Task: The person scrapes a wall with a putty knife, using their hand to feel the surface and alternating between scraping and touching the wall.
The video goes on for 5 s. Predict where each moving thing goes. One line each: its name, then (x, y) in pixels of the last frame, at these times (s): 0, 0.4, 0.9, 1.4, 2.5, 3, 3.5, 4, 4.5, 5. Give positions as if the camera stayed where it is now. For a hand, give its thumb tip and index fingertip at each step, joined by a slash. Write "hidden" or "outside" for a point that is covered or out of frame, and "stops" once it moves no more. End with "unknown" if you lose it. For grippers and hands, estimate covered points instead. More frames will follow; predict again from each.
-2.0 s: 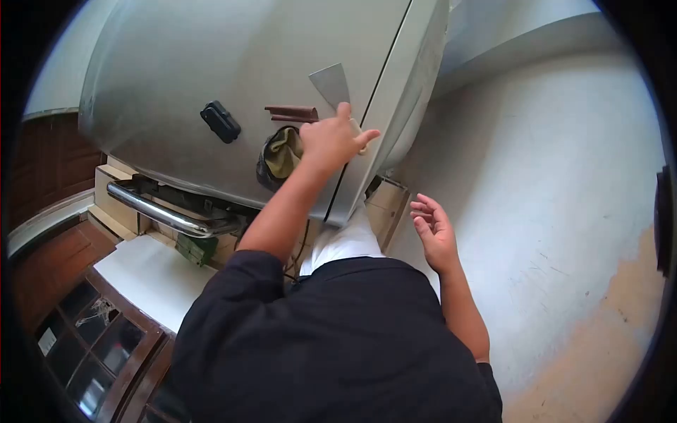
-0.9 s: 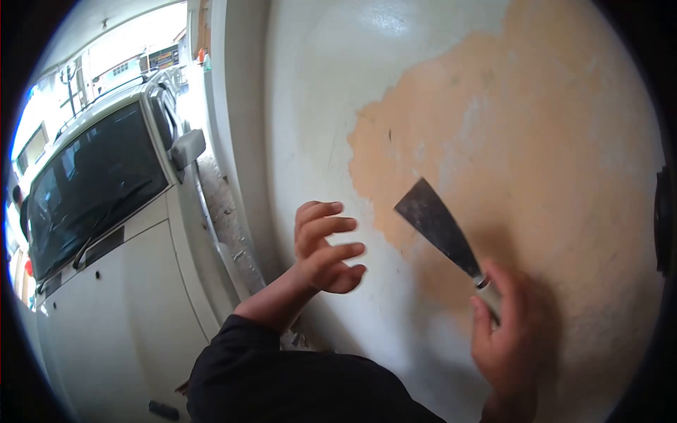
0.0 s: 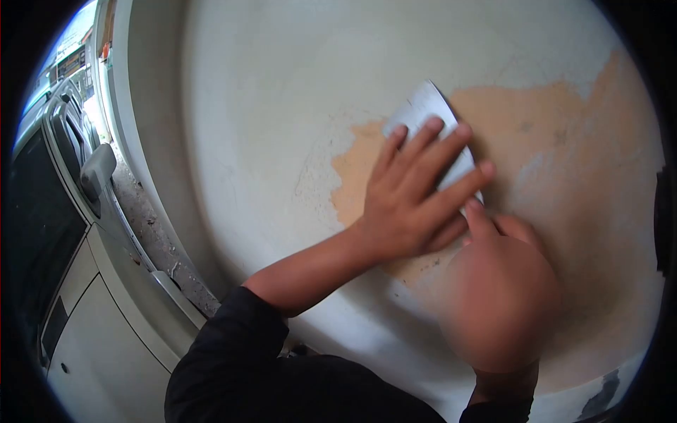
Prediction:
metal putty knife with cream handle: (463, 185) (458, 205) (456, 212) (456, 209) (458, 197) (460, 197) (460, 204) (464, 202) (465, 196) (468, 191)
left hand: (475, 205)/(481, 162) (472, 210)/(479, 188) (467, 214)/(477, 188) (469, 211)/(475, 184) (471, 201)/(479, 173) (470, 196)/(482, 171) (473, 208)/(486, 183) (475, 205)/(489, 181) (473, 203)/(491, 178) (478, 191)/(491, 163)
right hand: (480, 253)/(471, 207) (477, 264)/(469, 233) (461, 281)/(460, 237) (462, 282)/(463, 237) (470, 270)/(467, 225) (474, 268)/(471, 222) (468, 276)/(468, 228) (476, 277)/(475, 229) (476, 273)/(475, 223) (480, 268)/(478, 219)

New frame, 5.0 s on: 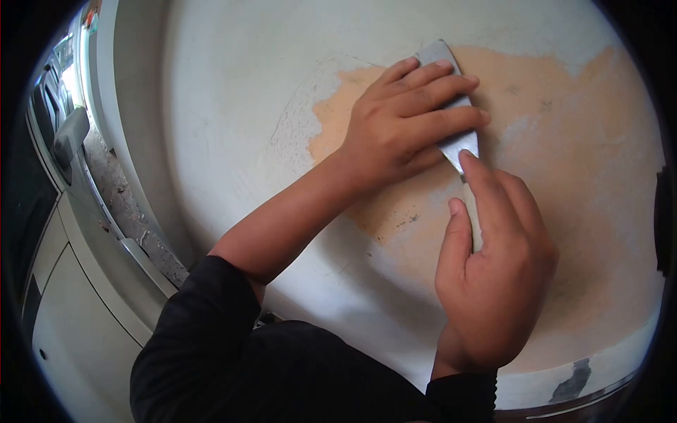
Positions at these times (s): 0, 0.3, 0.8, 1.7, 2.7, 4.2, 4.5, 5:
metal putty knife with cream handle: (456, 136) (458, 158) (446, 151) (446, 152) (449, 147) (446, 154) stops
left hand: (465, 142)/(479, 115) (459, 142)/(482, 129) (474, 163)/(476, 111) (476, 159)/(474, 110) (474, 151)/(473, 109) (470, 157)/(472, 116) (470, 148)/(474, 109) (472, 152)/(471, 109)
right hand: (468, 214)/(468, 161) (451, 237)/(472, 189) (443, 229)/(455, 181) (451, 235)/(458, 183) (454, 228)/(459, 177) (453, 239)/(459, 187) (456, 239)/(462, 185) (459, 237)/(460, 184)

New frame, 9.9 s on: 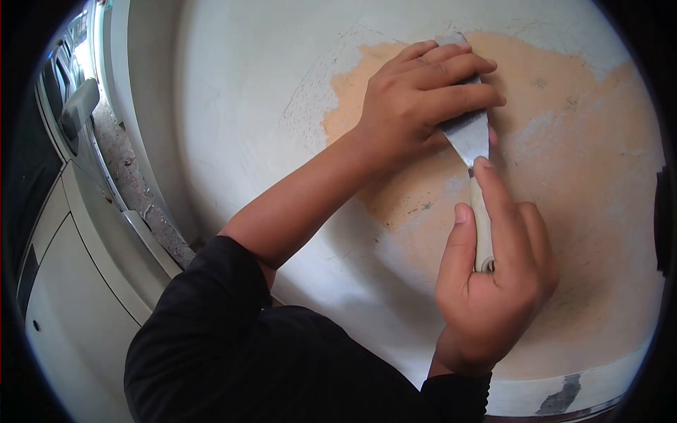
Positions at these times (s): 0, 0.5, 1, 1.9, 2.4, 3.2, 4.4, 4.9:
metal putty knife with cream handle: (468, 133) (473, 131) (470, 125) (463, 136) (465, 137) (454, 146) (455, 141) (457, 138)
left hand: (490, 135)/(495, 97) (491, 130)/(494, 94) (491, 122)/(495, 86) (489, 132)/(493, 96) (491, 129)/(494, 100) (482, 148)/(485, 106) (483, 144)/(485, 102) (485, 136)/(485, 98)
right hand: (472, 222)/(480, 170) (479, 219)/(490, 166) (476, 216)/(483, 160) (468, 221)/(475, 165) (471, 228)/(479, 172) (458, 233)/(466, 177) (459, 229)/(467, 172) (459, 224)/(467, 168)

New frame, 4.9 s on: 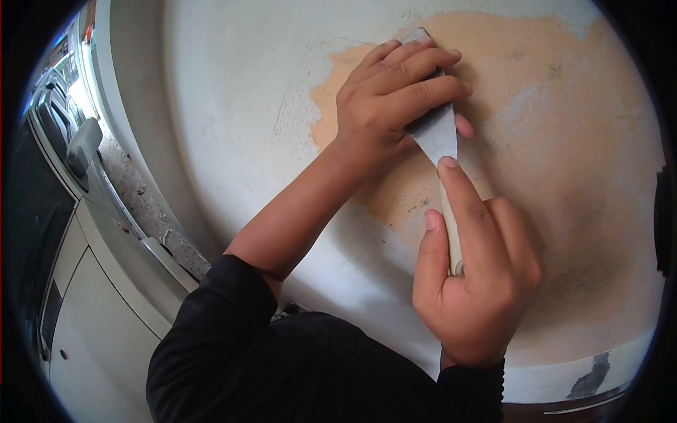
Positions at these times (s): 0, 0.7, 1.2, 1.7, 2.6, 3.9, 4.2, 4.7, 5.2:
metal putty knife with cream handle: (435, 132) (434, 131) (429, 131) (428, 123) (428, 218) (404, 283) (406, 283) (490, 186) (429, 139)
left hand: (468, 124)/(459, 84) (465, 114)/(457, 80) (463, 116)/(450, 74) (462, 114)/(447, 75) (415, 254)/(463, 181) (306, 208)/(281, 155) (305, 216)/(286, 159) (401, 214)/(405, 170) (428, 126)/(457, 120)
right hand: (448, 221)/(446, 162) (445, 223)/(444, 164) (442, 220)/(437, 162) (442, 217)/(437, 158) (426, 271)/(438, 249) (413, 315)/(422, 301) (414, 317)/(426, 300) (513, 250)/(535, 227) (421, 246)/(427, 224)

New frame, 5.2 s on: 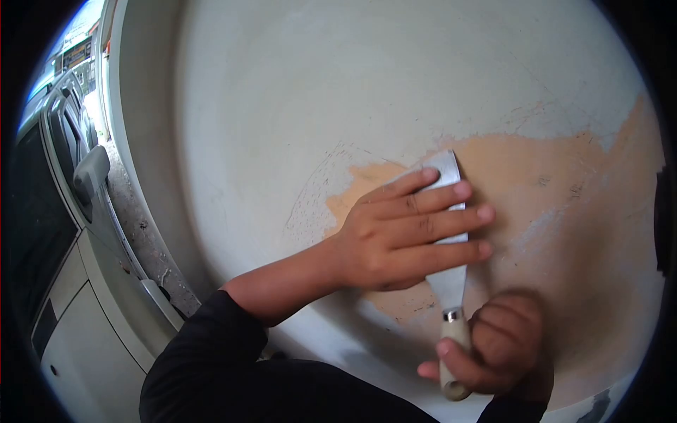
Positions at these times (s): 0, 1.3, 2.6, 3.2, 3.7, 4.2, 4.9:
metal putty knife with cream handle: (446, 264) (454, 256) (476, 260) (466, 254) (468, 252) (463, 250) (452, 273)
left hand: (446, 245)/(474, 243) (456, 229)/(475, 213) (463, 245)/(498, 229) (461, 258)/(487, 237) (462, 266)/(487, 232) (457, 258)/(486, 215) (461, 267)/(477, 249)
right hand: (429, 359)/(437, 349) (438, 339)/(452, 318) (459, 356)/(479, 324) (458, 363)/(480, 319) (445, 364)/(472, 316) (448, 350)/(468, 312) (435, 365)/(452, 327)

